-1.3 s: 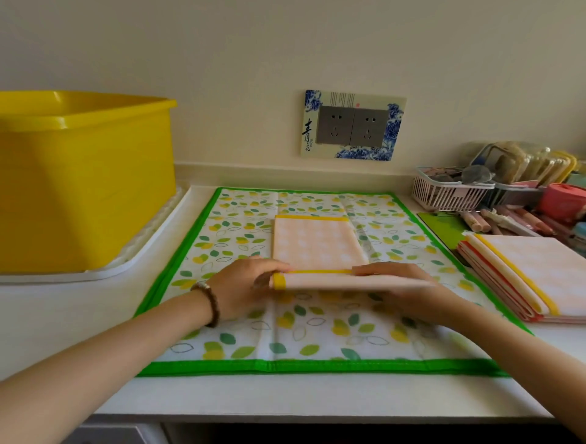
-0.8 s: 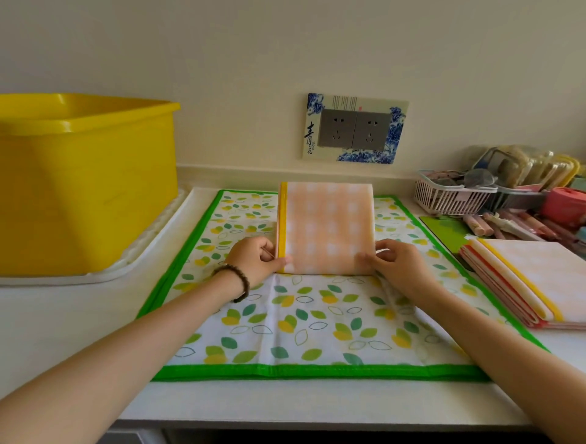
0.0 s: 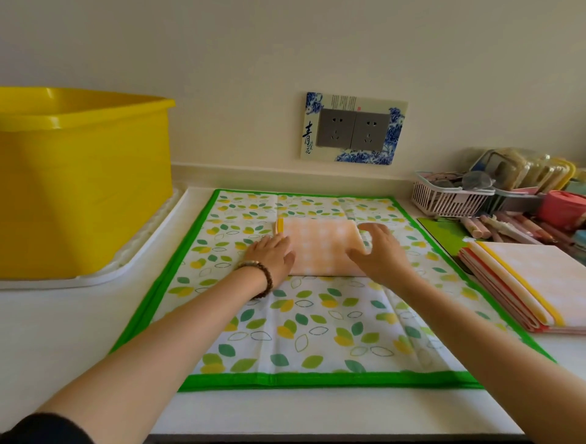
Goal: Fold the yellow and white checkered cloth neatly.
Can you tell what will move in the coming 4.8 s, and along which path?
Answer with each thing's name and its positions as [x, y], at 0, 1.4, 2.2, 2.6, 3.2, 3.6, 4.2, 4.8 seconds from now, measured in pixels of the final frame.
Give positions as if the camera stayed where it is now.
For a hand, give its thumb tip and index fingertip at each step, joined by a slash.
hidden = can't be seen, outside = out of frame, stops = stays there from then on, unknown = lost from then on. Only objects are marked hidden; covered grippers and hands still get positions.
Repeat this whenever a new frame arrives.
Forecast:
yellow and white checkered cloth: [320, 246] [317, 252] [322, 252] [322, 251] [330, 250] [370, 231] [511, 228] [577, 277]
left hand: [292, 249]/[289, 233] [299, 233]/[297, 218] [299, 233]/[297, 217] [287, 206]/[277, 209] [287, 238]/[290, 235] [329, 220]/[327, 205] [453, 217]/[450, 207] [515, 266]/[509, 262]
right hand: [346, 247]/[359, 224] [321, 229]/[321, 217] [330, 233]/[341, 218] [365, 222]/[362, 217] [355, 243]/[360, 246] [400, 223]/[397, 224] [539, 211]/[530, 207] outside

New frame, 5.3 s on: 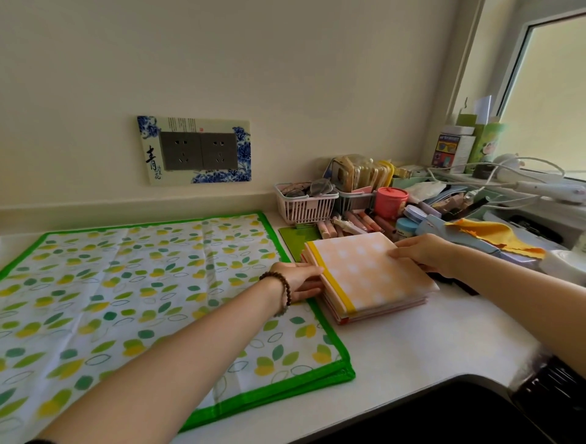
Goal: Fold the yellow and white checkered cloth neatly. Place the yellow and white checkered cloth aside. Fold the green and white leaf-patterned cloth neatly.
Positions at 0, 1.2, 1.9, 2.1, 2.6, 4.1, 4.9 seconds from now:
green and white leaf-patterned cloth: [157, 286] [157, 286] [150, 295] [151, 295] [158, 290] [180, 263] [182, 269]
left hand: [325, 271]/[322, 270] [79, 405]/[113, 329] outside/[86, 388] [34, 442]/[61, 419] [41, 348]/[40, 352] [140, 302]/[140, 275] [138, 305]/[140, 276]
right hand: [386, 252]/[388, 248] [158, 363]/[158, 322] outside/[98, 410] [118, 424]/[120, 415] [175, 323]/[171, 329] [144, 277]/[145, 266] [239, 270]/[249, 253]

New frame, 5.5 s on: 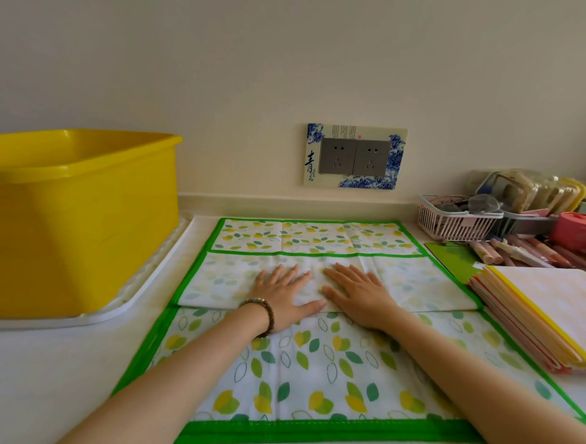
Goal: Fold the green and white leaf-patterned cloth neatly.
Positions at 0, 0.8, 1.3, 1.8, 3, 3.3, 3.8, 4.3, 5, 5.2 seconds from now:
green and white leaf-patterned cloth: [319, 267] [314, 267] [316, 267] [321, 269] [324, 282] [326, 275] [321, 269] [317, 266] [320, 270] [320, 270]
left hand: [323, 302]/[311, 270] [267, 306]/[266, 275] [294, 301]/[295, 289] [285, 285]/[276, 298] [321, 294]/[318, 278] [318, 293]/[314, 273] [313, 288]/[309, 267] [314, 288]/[308, 266] [313, 289]/[308, 267] [317, 294]/[308, 267]
right hand: [323, 287]/[324, 265] [324, 287]/[324, 265] [332, 278]/[326, 271] [373, 306]/[360, 293] [377, 281]/[377, 282] [370, 267]/[371, 268] [362, 261]/[364, 262] [329, 270]/[323, 259] [413, 284]/[413, 269] [414, 285]/[416, 270]

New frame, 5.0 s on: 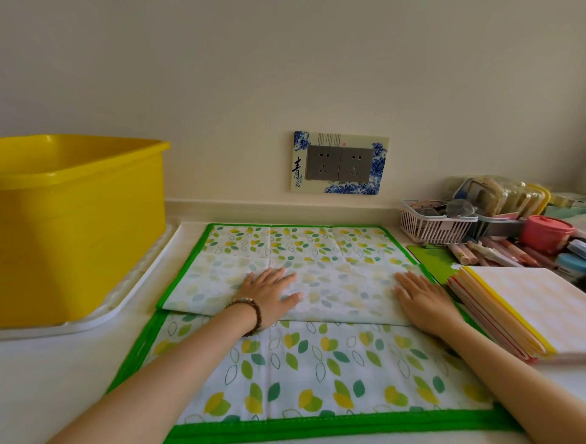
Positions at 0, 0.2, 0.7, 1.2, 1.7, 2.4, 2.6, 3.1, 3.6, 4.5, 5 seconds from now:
green and white leaf-patterned cloth: [307, 273] [307, 273] [305, 272] [304, 274] [304, 276] [306, 283] [297, 293] [304, 309] [323, 311] [319, 307] [326, 281]
left hand: [300, 291]/[296, 270] [304, 296]/[295, 271] [303, 296]/[294, 271] [279, 309]/[278, 275] [255, 287]/[246, 264] [282, 266]/[281, 266] [270, 275]/[267, 274] [262, 295]/[258, 290] [295, 321]/[290, 296] [277, 435]/[296, 321] [265, 303]/[273, 305]
right hand: [396, 285]/[395, 271] [396, 285]/[398, 272] [322, 280]/[322, 267] [320, 284]/[323, 267] [322, 285]/[325, 268] [297, 314]/[291, 309] [295, 335]/[285, 324] [340, 297]/[329, 291] [360, 297]/[344, 288] [378, 351]/[349, 333] [367, 299]/[365, 307]

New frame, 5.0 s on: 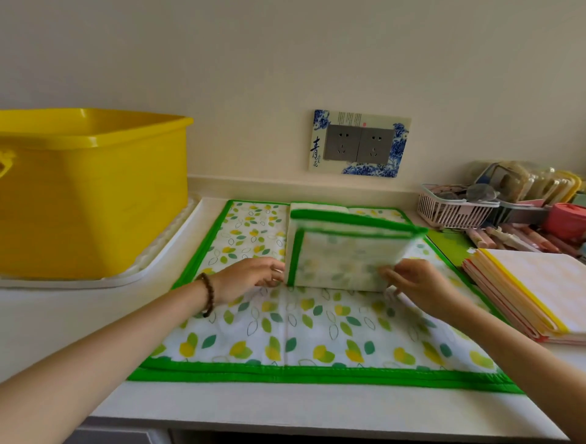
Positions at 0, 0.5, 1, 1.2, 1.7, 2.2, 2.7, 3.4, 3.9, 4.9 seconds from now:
green and white leaf-patterned cloth: [341, 255] [328, 250] [325, 250] [325, 249] [325, 249] [328, 250] [327, 249] [328, 269] [327, 288] [333, 235]
left hand: [281, 272]/[288, 274] [299, 273]/[285, 254] [315, 294]/[322, 277] [314, 293]/[323, 277] [308, 294]/[322, 278] [304, 293]/[317, 277] [290, 293]/[302, 279] [273, 293]/[323, 280] [273, 319]/[317, 292] [294, 268]/[287, 270]
right hand: [380, 274]/[377, 281] [362, 256]/[366, 263] [365, 254]/[371, 243] [339, 272]/[327, 257] [341, 300]/[326, 277] [379, 298]/[363, 277] [366, 281]/[354, 262] [386, 318]/[367, 303] [370, 341]/[346, 294] [359, 259]/[358, 265]

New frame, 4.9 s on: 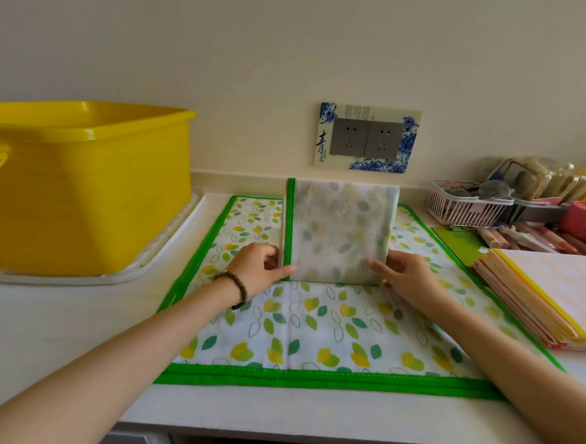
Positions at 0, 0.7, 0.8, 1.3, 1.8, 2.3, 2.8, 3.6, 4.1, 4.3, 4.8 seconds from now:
green and white leaf-patterned cloth: [339, 233] [331, 252] [330, 252] [322, 254] [323, 256] [325, 257] [322, 260] [327, 254] [332, 256] [340, 255] [449, 229]
left hand: [299, 267]/[291, 269] [307, 248]/[307, 231] [305, 252]/[305, 237] [304, 254]/[302, 239] [313, 230]/[310, 216] [306, 238]/[304, 223] [306, 238]/[303, 224] [301, 226]/[285, 216] [297, 249]/[293, 251] [299, 250]/[296, 249] [392, 225]/[399, 227]
right hand: [365, 258]/[365, 264] [360, 264]/[373, 243] [359, 261]/[370, 237] [311, 249]/[316, 233] [334, 251]/[346, 234] [332, 245]/[336, 229] [317, 238]/[323, 224] [358, 235]/[367, 223] [370, 252]/[369, 257] [376, 256]/[375, 257] [494, 221]/[484, 220]

